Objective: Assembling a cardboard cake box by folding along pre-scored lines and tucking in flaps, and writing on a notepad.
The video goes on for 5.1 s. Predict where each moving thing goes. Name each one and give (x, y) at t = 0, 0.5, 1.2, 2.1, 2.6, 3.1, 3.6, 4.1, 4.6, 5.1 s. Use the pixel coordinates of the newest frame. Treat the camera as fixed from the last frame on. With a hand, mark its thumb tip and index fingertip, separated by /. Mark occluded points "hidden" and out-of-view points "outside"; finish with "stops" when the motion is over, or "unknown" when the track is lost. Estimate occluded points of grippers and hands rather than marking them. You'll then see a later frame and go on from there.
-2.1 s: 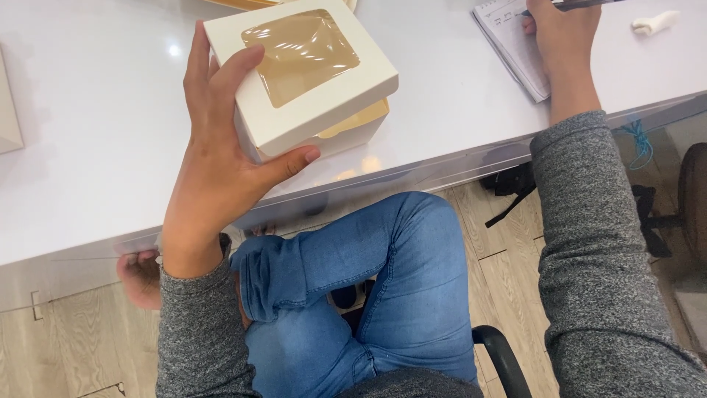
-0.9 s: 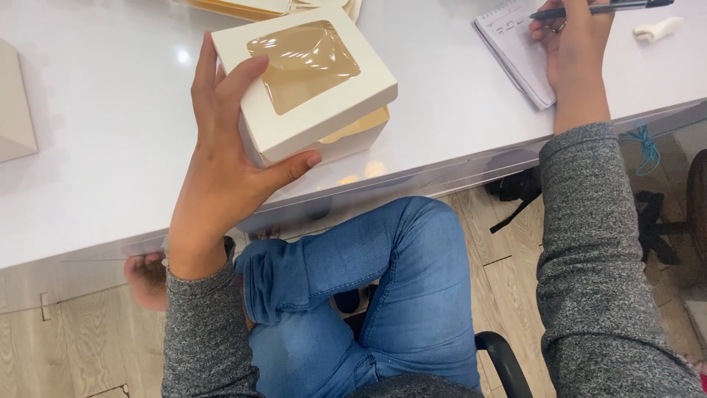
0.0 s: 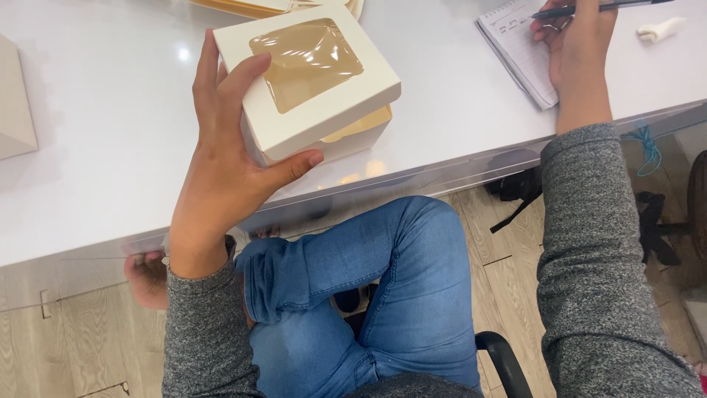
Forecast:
black pen: (603, 7) (600, 21) (596, 20) (589, 21) (575, 29) (568, 29) (568, 31) (577, 31) (572, 35) (566, 34)
left hand: (321, 158)/(265, 61) (318, 169)/(266, 59) (307, 153)/(265, 65) (309, 152)/(266, 70) (313, 150)/(268, 69) stops
right hand: outside outside outside (557, 13)/(549, 14) (514, 21)/(525, 28) (507, 25)/(519, 31) (507, 28)/(517, 34) (515, 27)/(528, 32) (508, 35)/(521, 40) (501, 38)/(513, 42)

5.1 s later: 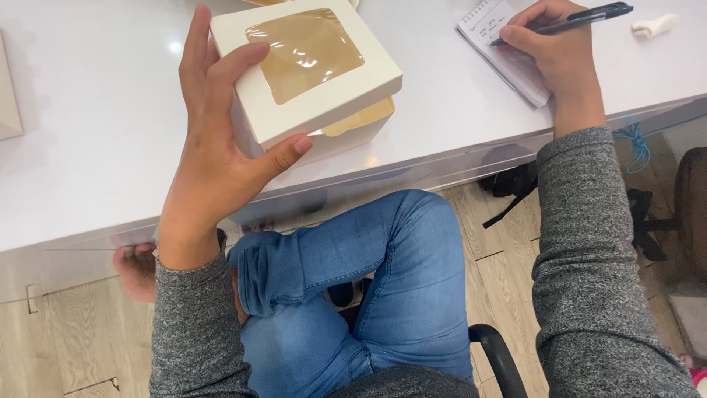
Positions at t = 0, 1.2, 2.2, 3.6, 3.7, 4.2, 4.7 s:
right hand: (499, 29)/(510, 33) (503, 25)/(513, 30) (508, 21)/(518, 29) (512, 17)/(524, 19) stops

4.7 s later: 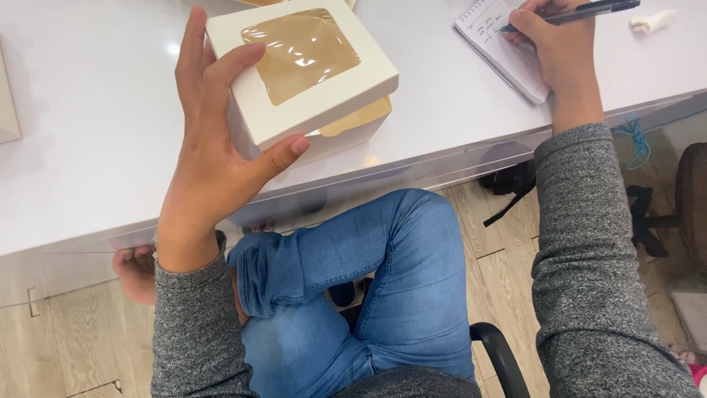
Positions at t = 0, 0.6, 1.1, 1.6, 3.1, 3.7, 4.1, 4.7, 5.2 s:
right hand: (510, 15)/(521, 22) (512, 14)/(525, 20) (513, 15)/(525, 19) (516, 6)/(528, 5) (519, 5)/(535, 3) (520, 9)/(532, 8) (520, 7)/(533, 6) (522, 1)/outside outside

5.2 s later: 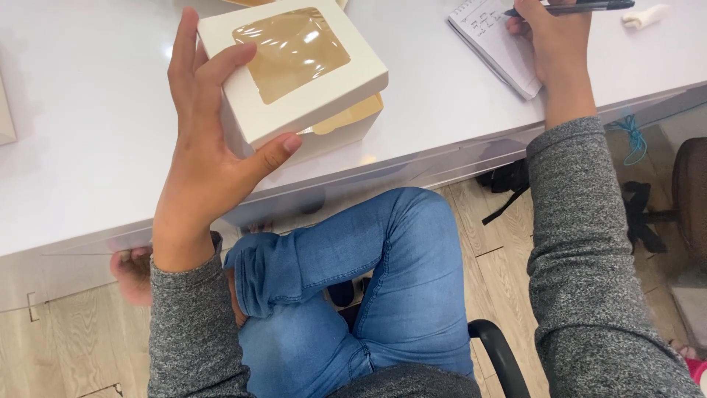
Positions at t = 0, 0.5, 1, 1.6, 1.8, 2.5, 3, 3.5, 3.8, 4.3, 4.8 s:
black pen: (569, 9) (561, 10) (566, 9) (565, 10) (572, 10) (562, 10) (563, 9) (563, 8) (563, 9) (576, 36) (559, 36)
right hand: outside (506, 3)/(517, 0) outside/(530, 3) outside/(525, 3) outside outside outside outside outside (520, 23)/(530, 24) (502, 32)/(512, 33)

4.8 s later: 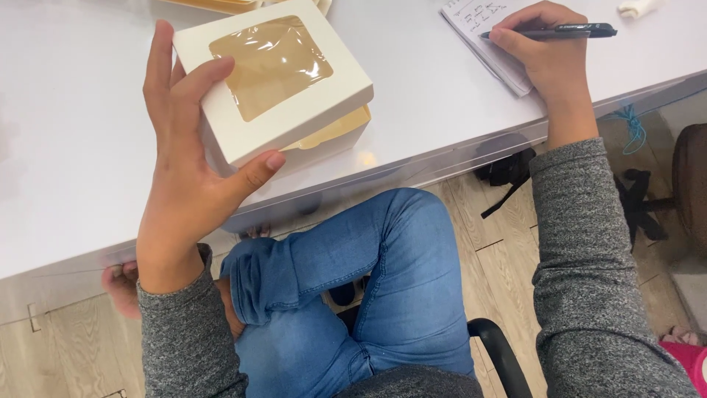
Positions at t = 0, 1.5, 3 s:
black pen: (550, 32) (555, 15) (525, 4)
right hand: (492, 29)/(501, 30) (491, 18)/(501, 19) outside

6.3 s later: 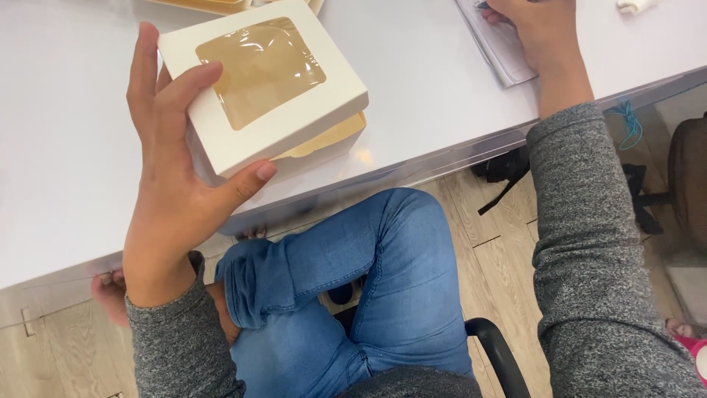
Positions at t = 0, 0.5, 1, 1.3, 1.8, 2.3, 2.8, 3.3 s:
black pen: (484, 6) (514, 1) outside (534, 0) (532, 0) outside outside (570, 2)

